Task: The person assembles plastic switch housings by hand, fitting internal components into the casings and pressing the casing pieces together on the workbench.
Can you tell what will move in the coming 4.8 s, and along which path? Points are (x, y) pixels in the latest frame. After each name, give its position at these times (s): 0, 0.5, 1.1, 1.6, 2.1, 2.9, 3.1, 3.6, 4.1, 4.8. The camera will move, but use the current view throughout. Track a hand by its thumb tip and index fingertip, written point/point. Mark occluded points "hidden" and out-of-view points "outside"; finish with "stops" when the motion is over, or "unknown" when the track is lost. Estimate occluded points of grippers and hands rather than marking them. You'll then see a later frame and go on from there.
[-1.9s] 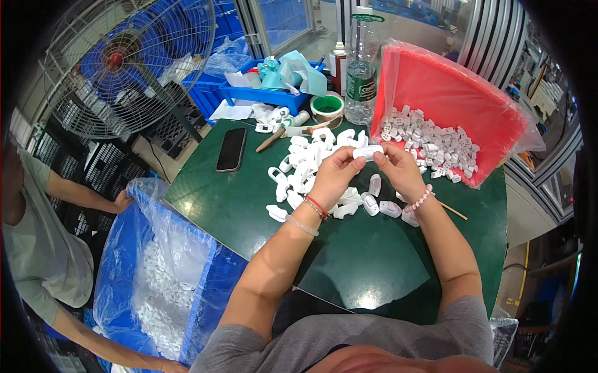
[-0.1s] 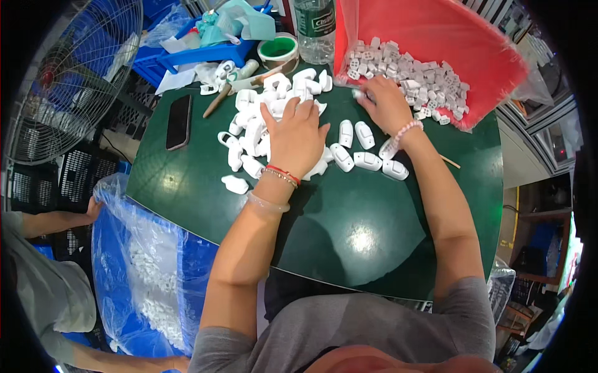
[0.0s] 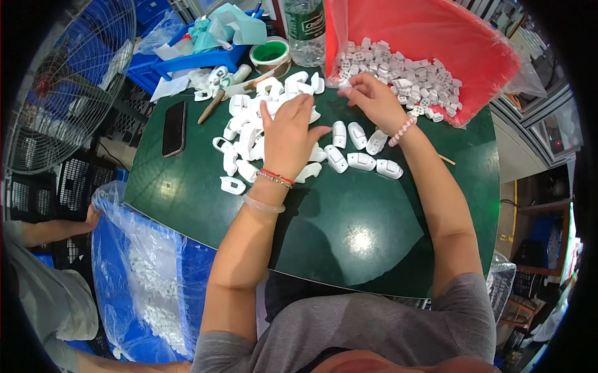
white plastic switch casing: hidden (291, 105) (299, 96) (320, 108) (313, 113) (313, 107) (315, 107) (314, 108) (313, 114) (337, 100)
small white switch insert: (345, 85) (336, 91) (329, 93) (327, 102) (326, 104) (327, 99) (329, 100) (327, 104) (327, 109) hidden
left hand: (319, 125)/(311, 103) (304, 104)/(303, 99) (308, 106)/(304, 85) (324, 115)/(321, 94) (328, 120)/(324, 97) (315, 108)/(313, 94) (316, 110)/(314, 95) (316, 110)/(314, 96) (314, 110)/(299, 105) (274, 100)/(254, 88)
right hand: (347, 90)/(349, 87) (345, 86)/(341, 97) (339, 92)/(336, 101) (342, 96)/(333, 103) (337, 97)/(328, 104) (342, 94)/(330, 95) (342, 94)/(332, 95) (337, 99)/(330, 100) (339, 98)/(332, 107) (354, 82)/(353, 89)

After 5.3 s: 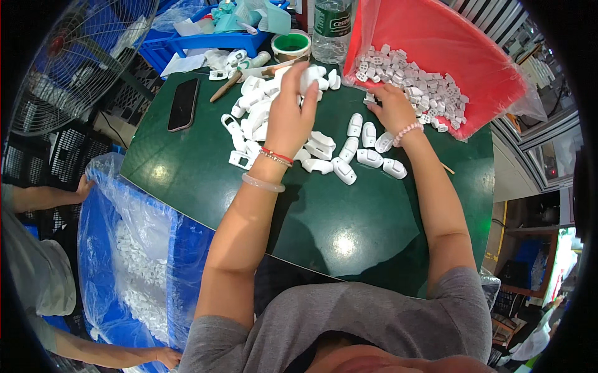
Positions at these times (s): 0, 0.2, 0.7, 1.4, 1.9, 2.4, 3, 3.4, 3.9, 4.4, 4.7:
white plastic switch casing: (307, 80) (320, 89) (324, 87) (334, 94) (331, 94) (336, 98) (338, 92) stops
small white switch insert: (370, 97) (365, 91) (340, 91) (338, 95) (332, 95) (337, 99) (340, 92) stops
left hand: (311, 86)/(303, 68) (316, 85)/(323, 76) (330, 97)/(323, 78) (335, 109)/(331, 86) (336, 105)/(330, 84) (344, 111)/(338, 87) (337, 103)/(332, 80) (325, 94)/(324, 80) (324, 96)/(330, 95) stops
right hand: (373, 102)/(374, 93) (367, 94)/(369, 85) (349, 96)/(346, 84) (356, 93)/(343, 93) (351, 93)/(338, 91) (355, 94)/(340, 94) (355, 89)/(343, 90) (356, 89)/(343, 88) (356, 90)/(343, 90) (354, 95)/(346, 99) (354, 95)/(346, 99)

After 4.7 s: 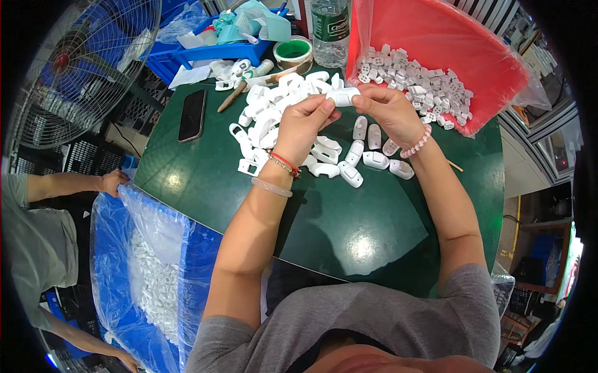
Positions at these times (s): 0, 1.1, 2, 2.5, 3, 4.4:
white plastic switch casing: (343, 97) (354, 114) (346, 123) stops
white plastic switch casing: hidden hidden (317, 97) (327, 100) (325, 98) (348, 105)
small white switch insert: hidden hidden (354, 91) (351, 93) (340, 95) (350, 106)
left hand: (328, 101)/(335, 100) (312, 107)/(299, 90) (308, 102)/(308, 83) (331, 107)/(324, 91) (330, 105)/(323, 88) (347, 116)/(346, 95)
right hand: (357, 98)/(350, 103) (359, 106)/(360, 109) (355, 96)/(352, 88) (350, 101)/(345, 87) (351, 97)/(346, 87) (363, 92)/(350, 92)

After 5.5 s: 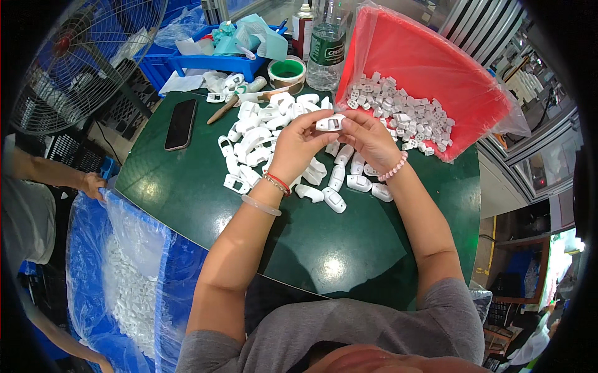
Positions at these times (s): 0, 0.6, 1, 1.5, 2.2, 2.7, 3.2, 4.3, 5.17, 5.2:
left hand: (333, 136)/(330, 116) (329, 130)/(326, 112) (326, 130)/(327, 122) (323, 127)/(328, 123) (321, 130)/(327, 127) (327, 125)/(330, 123) (331, 130)/(328, 129) (326, 129)/(324, 127) (335, 135)/(333, 129) (336, 136)/(334, 130)
right hand: (348, 120)/(337, 115) (346, 118)/(338, 113) (346, 121)/(338, 116) (345, 119)/(332, 119) (345, 125)/(341, 132) (343, 123)/(337, 124) (341, 126)/(335, 126) (334, 129)/(331, 127) (347, 130)/(341, 128) (347, 131)/(341, 128)

